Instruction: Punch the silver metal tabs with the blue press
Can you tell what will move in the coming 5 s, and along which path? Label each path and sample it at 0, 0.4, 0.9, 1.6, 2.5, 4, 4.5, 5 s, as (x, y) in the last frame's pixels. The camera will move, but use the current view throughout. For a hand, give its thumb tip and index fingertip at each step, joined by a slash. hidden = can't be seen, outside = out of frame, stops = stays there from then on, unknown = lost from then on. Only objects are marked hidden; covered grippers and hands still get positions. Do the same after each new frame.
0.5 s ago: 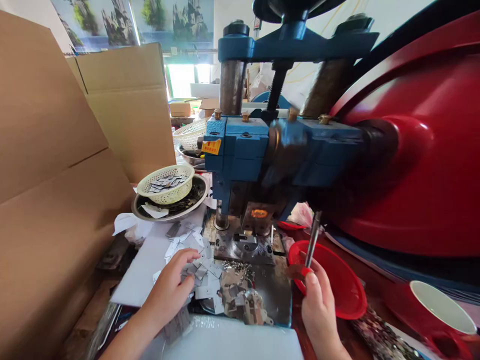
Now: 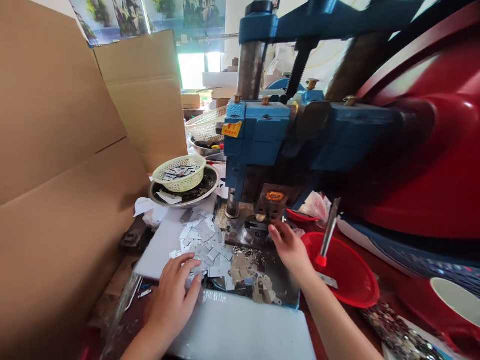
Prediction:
silver metal tab: hidden (315, 245) (327, 271) stops
left hand: (196, 275)/(199, 264) (189, 291)/(190, 273) (197, 289)/(195, 263) (205, 285)/(209, 265) (202, 285)/(205, 270) (269, 339)/(266, 304) (278, 353)/(277, 315) (272, 341)/(272, 318)
right hand: (269, 227)/(268, 223) (316, 250)/(318, 253) unknown

